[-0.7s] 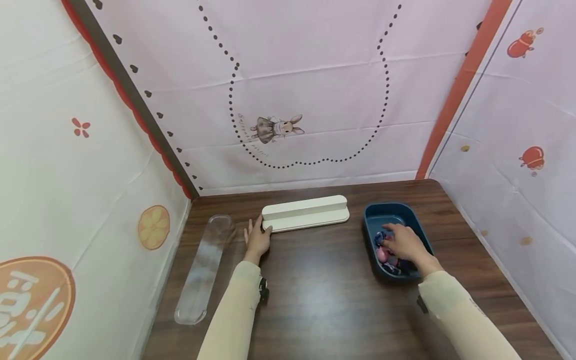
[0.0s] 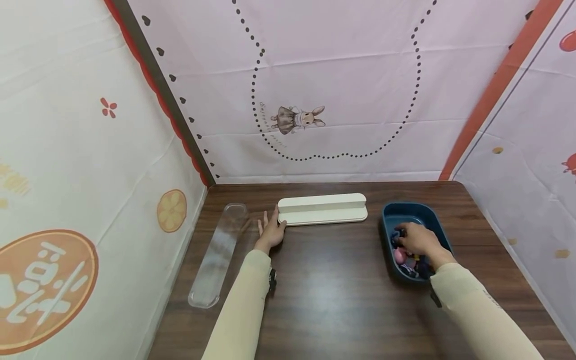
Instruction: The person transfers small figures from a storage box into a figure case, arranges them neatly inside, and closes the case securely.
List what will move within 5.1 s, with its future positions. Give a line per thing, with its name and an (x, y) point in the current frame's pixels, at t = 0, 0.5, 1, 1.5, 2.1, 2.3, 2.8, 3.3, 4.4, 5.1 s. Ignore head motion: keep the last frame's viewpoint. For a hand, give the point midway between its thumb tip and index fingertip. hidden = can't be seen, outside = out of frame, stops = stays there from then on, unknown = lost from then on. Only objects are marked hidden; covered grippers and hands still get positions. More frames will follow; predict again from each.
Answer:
small blue-haired figure: (396, 236) (398, 223) (390, 217) (377, 217) (360, 219) (354, 218) (341, 219) (324, 215) (296, 215) (288, 214)
right hand: (393, 234) (393, 223) (386, 216) (372, 214) (358, 220) (350, 220) (335, 222) (314, 219) (289, 215) (285, 212)

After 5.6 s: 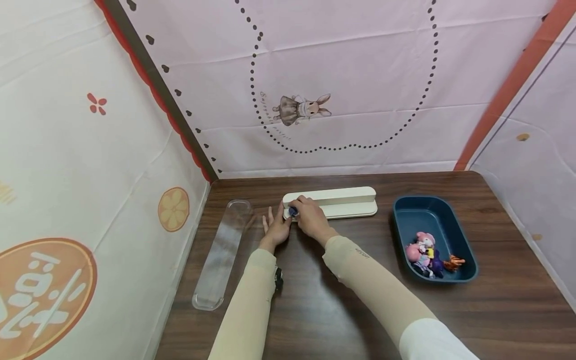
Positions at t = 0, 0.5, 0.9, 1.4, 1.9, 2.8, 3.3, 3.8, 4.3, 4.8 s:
pink figure with white and yellow-green hat: (425, 241) (425, 241) (425, 241) (425, 241) (425, 241) (426, 241) (428, 239) (431, 237) (431, 230) (420, 221)
right hand: (289, 210) (294, 210) (305, 209) (353, 210) (413, 220) (422, 239) (424, 242) (427, 237) (426, 231) (415, 221)

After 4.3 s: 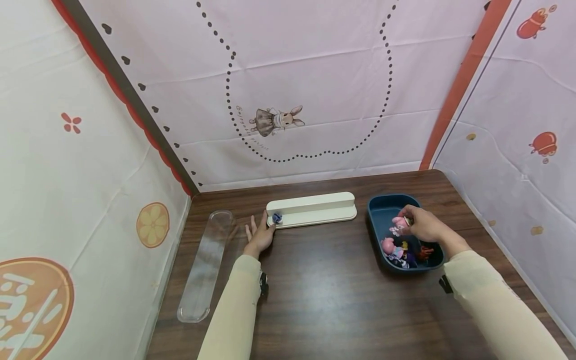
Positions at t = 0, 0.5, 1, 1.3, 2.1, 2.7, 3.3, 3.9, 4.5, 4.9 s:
pink figure with white and yellow-green hat: (400, 224) (390, 216) (373, 213) (363, 213) (330, 211) (309, 212) (295, 212) (289, 213) stops
right hand: (396, 225) (386, 217) (369, 213) (358, 213) (324, 213) (303, 213) (290, 212) stops

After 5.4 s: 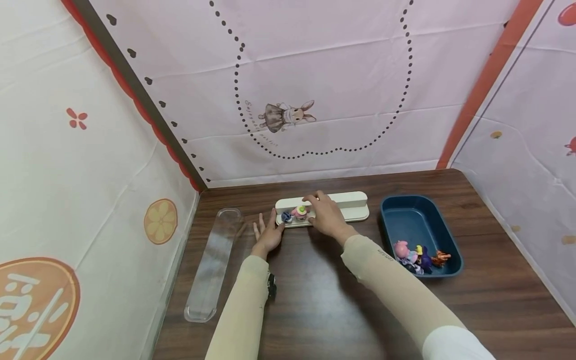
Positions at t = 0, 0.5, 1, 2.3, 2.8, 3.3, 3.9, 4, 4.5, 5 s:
pink-haired figure in pale dress: (402, 250) (402, 250) (402, 250) (402, 250) (399, 246) (400, 242) (400, 237) (401, 236) (404, 234) (408, 229)
right hand: (302, 210) (319, 207) (341, 210) (395, 245) (394, 246) (393, 245) (396, 243) (397, 242) (399, 236) (401, 229)

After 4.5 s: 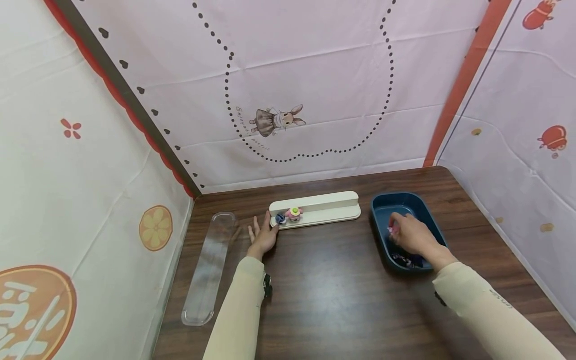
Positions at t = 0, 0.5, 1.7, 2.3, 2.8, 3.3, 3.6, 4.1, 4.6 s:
pink-haired figure in pale dress: (393, 230) (396, 224) (381, 213) (358, 211) (340, 211) (322, 211) (316, 211) stops
right hand: (389, 232) (390, 225) (376, 210) (355, 208) (337, 210) (318, 211) (313, 211) stops

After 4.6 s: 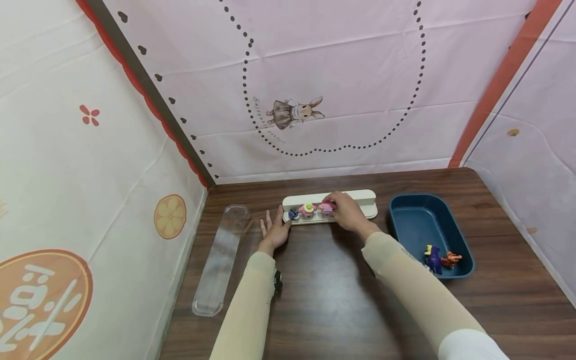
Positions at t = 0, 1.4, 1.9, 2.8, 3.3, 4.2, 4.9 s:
right hand: (324, 208) (330, 206) (345, 205) (410, 226) (426, 254) (422, 258) (420, 256)

